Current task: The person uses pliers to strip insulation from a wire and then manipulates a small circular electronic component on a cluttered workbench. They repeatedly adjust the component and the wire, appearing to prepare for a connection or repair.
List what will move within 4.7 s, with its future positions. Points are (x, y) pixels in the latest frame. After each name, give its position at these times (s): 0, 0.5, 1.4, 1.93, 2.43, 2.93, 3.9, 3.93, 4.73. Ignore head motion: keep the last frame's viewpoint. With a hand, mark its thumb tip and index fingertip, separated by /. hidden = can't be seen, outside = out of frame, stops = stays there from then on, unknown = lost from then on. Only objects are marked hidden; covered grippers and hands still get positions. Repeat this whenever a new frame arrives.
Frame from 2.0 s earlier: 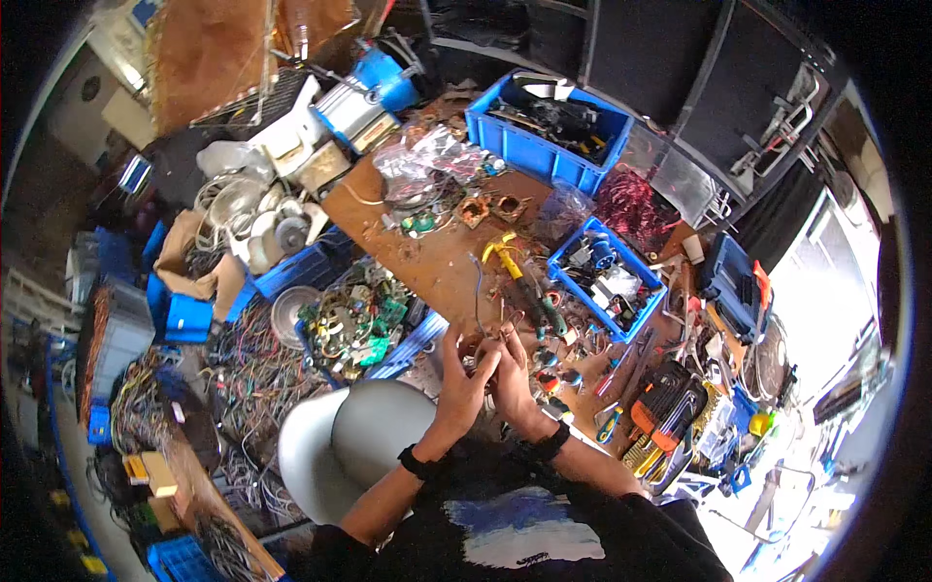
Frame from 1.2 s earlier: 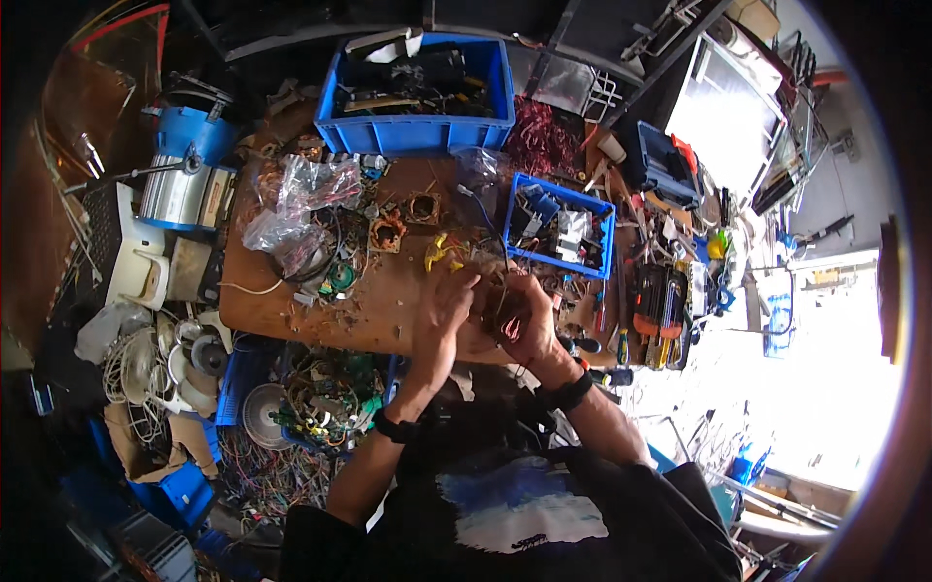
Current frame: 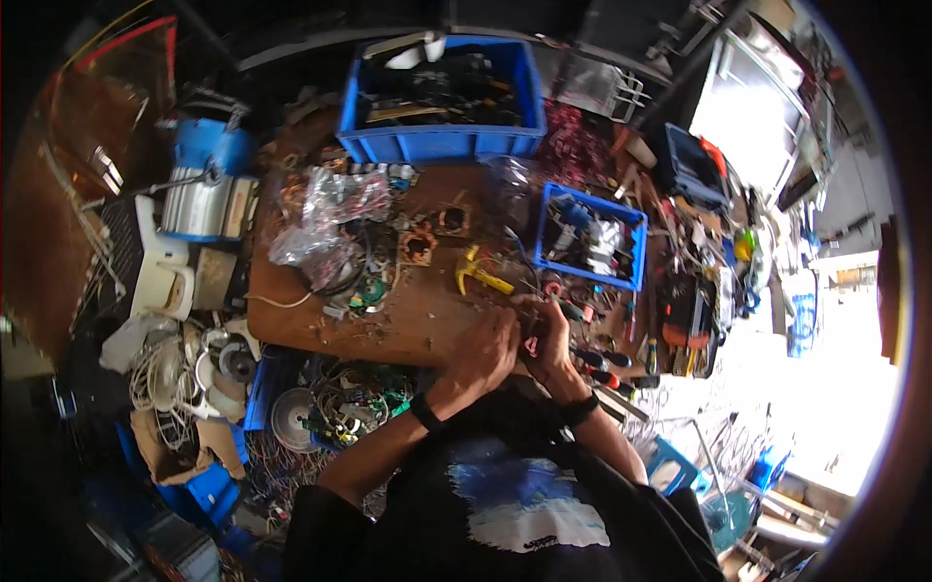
copper wire bundle: (532, 345) (516, 335) (457, 346) (415, 330) (421, 331) (423, 333) (419, 304) stops
small round component with lead wire: (530, 316) (515, 305) (481, 310) (463, 287) (467, 301) (465, 314) (477, 307) (476, 305) (467, 298)
left hand: (516, 332)/(512, 322) (485, 318)/(490, 298) (464, 323)/(469, 307) (417, 296)/(412, 284) (437, 296)/(436, 302) (423, 295)/(428, 304) (411, 313)/(427, 294) (412, 313)/(426, 295) (441, 299)/(443, 284)
right hand: (547, 297)/(515, 299) (522, 289)/(496, 291) (475, 320)/(474, 292) (456, 302)/(451, 279) (468, 317)/(462, 301) (469, 305)/(456, 302) (493, 292)/(476, 279) (492, 296)/(475, 279) (457, 297)/(460, 289)

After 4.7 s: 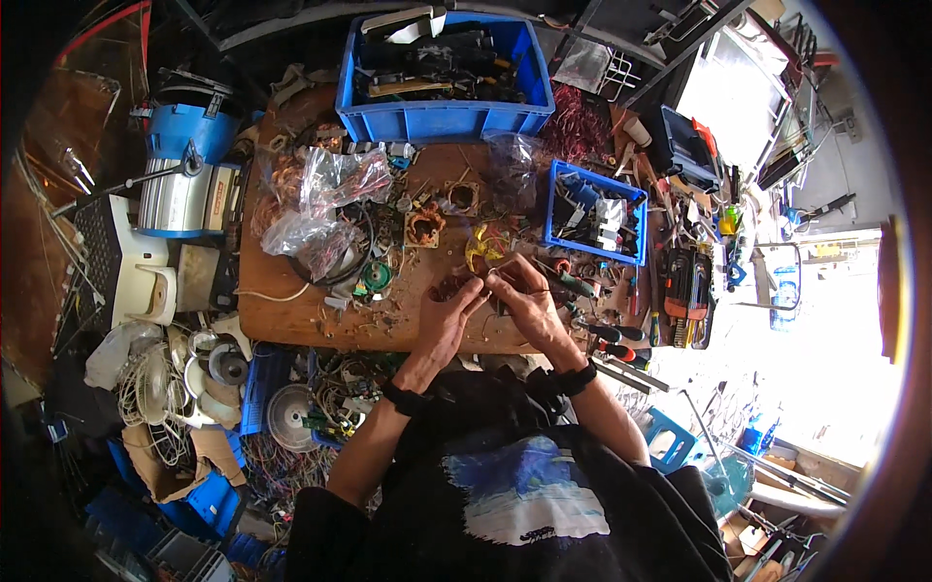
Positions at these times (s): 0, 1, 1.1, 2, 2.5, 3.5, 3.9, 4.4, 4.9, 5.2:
copper wire bundle: (449, 288) (428, 292) (426, 294) (452, 297) (426, 284) (426, 300) (443, 298) (451, 300) (469, 310) (474, 317)
small round component with lead wire: (499, 279) (502, 292) (504, 293) (500, 306) (482, 293) (506, 276) (522, 296) (520, 262) (516, 270) (521, 281)
left hand: (471, 282)/(470, 267) (457, 287)/(444, 272) (455, 286)/(443, 271) (474, 290)/(452, 263) (456, 279)/(438, 260) (426, 281)/(426, 273) (440, 274)/(441, 269) (472, 292)/(458, 274) (503, 332)/(459, 272) (502, 334)/(472, 280)
right hand: (491, 279)/(490, 270) (503, 270)/(499, 247) (512, 260)/(503, 246) (503, 273)/(493, 275) (494, 273)/(473, 271) (484, 284)/(475, 255) (489, 312)/(490, 254) (508, 269)/(510, 244) (503, 264)/(507, 254) (505, 271)/(513, 264)

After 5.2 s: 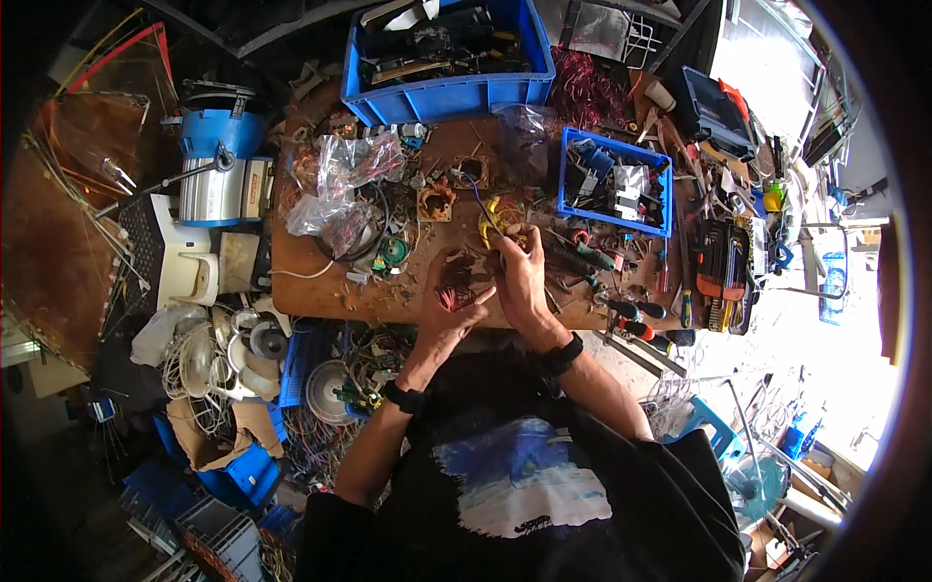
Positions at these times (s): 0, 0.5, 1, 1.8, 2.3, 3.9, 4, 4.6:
copper wire bundle: (459, 282) (467, 285) (463, 289) (457, 265) (464, 254) (468, 272) stops
small round component with lead wire: (514, 247) (520, 245) (510, 260) (483, 259) (486, 268) stops
left hand: (483, 300)/(461, 247) (497, 305)/(474, 259) (478, 301)/(473, 268) (466, 255)/(450, 235) (460, 228)/(466, 235) (488, 282)/(474, 249) (488, 284)/(470, 247) (483, 283)/(479, 254)
right hand: (497, 237)/(507, 230) (501, 235)/(516, 232) (488, 259)/(483, 238) (477, 245)/(467, 241) (480, 247)/(479, 241) (471, 260)/(463, 251) stops

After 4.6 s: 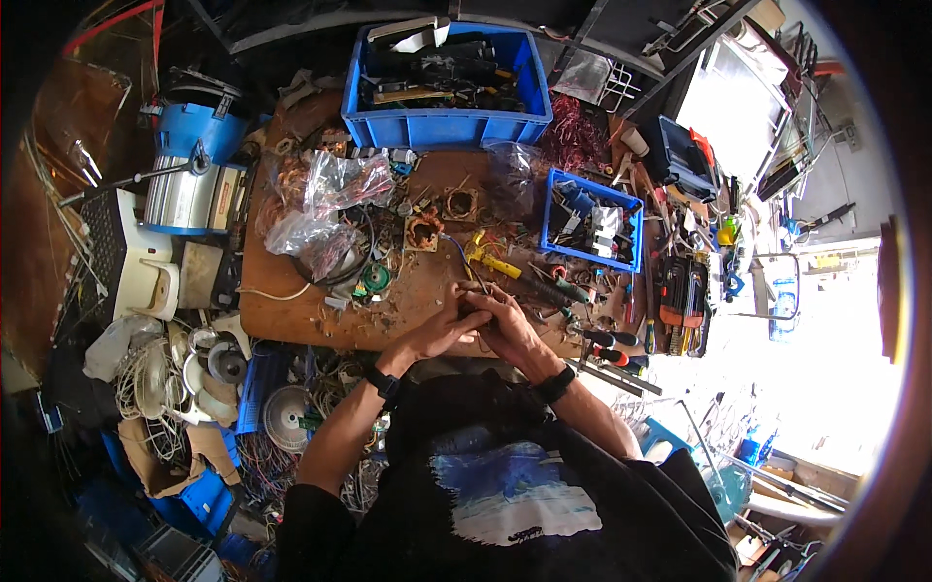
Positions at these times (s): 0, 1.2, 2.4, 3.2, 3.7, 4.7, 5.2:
copper wire bundle: (467, 307) (482, 332) (512, 324) (599, 354) (663, 442) (667, 527) (644, 567)
small round component with lead wire: (485, 303) (495, 314) (531, 318) (596, 343) (673, 434) (659, 533) (639, 569)
left hand: (482, 314)/(475, 286) (434, 279)/(435, 263) (494, 331)/(495, 320) (548, 360)/(556, 349) (602, 410)/(608, 409) (700, 481)/(697, 483) (652, 566)/(653, 577)
right hand: (474, 296)/(463, 282) (482, 331)/(475, 317) (517, 326)/(511, 302) (587, 363)/(582, 324) (678, 455)/(671, 421) (663, 538)/(671, 525) (633, 578)/(641, 572)

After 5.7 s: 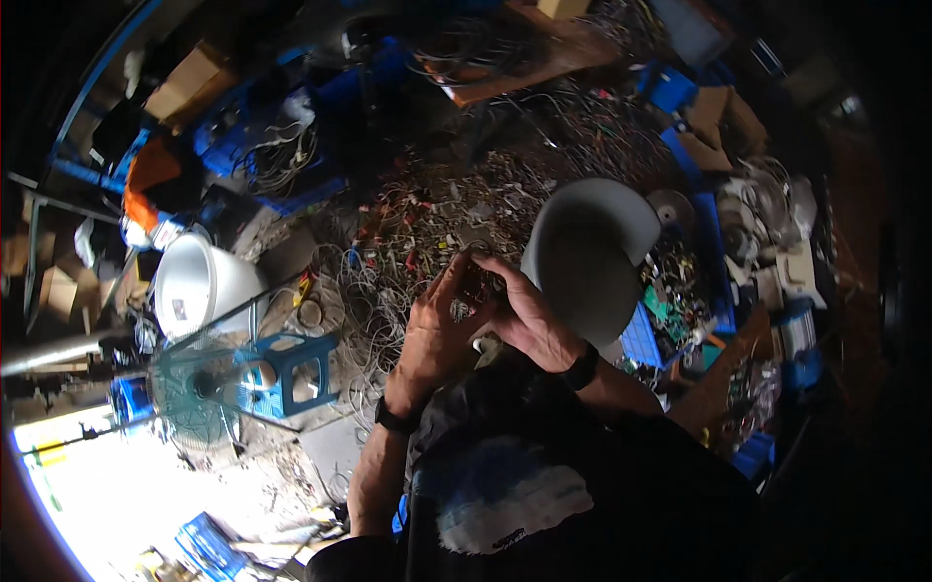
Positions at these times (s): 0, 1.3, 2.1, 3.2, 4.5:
copper wire bundle: (473, 295) (630, 229) (683, 407) (715, 428) (724, 428)
small round component with lead wire: (465, 308) (621, 253) (658, 414) (702, 418) (721, 404)
left hand: (491, 309)/(461, 251) (604, 270)/(607, 256) (650, 420)/(655, 408) (702, 424)/(702, 420) (728, 402)/(721, 402)
right hand: (484, 256)/(468, 256) (643, 224)/(627, 219) (678, 408)/(672, 401) (705, 425)/(704, 420) (705, 417)/(700, 437)

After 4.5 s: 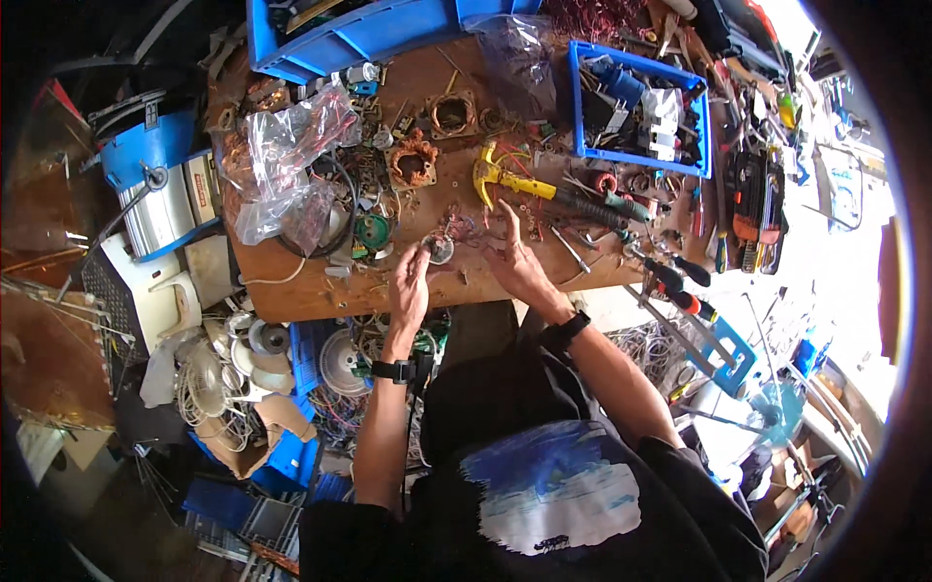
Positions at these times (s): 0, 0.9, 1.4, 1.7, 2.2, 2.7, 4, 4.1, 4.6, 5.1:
small round component with lead wire: (438, 249) (446, 255) (436, 256) (442, 255) (438, 253) (432, 258) (454, 263) (454, 262) (462, 260) (462, 258)
red-handled pliers: (577, 231) (577, 231) (577, 231) (577, 231) (577, 231) (577, 231) (503, 257) stops
left hand: (422, 249)/(432, 243) (435, 259)/(441, 250) (421, 260)/(434, 252) (426, 259)/(437, 249) (426, 253)/(432, 243) (415, 245)/(433, 243) (432, 236)/(463, 263) (433, 235)/(466, 261) (438, 234)/(472, 255) (443, 229)/(462, 239)
right hand: (490, 249)/(505, 203) (464, 254)/(465, 245) (463, 262)/(460, 253) (469, 260)/(462, 249) (564, 263)/(561, 253) (580, 252)/(587, 227) (527, 270)/(530, 250) (525, 269)/(528, 250) (522, 271)/(523, 251) (525, 273)/(518, 241)

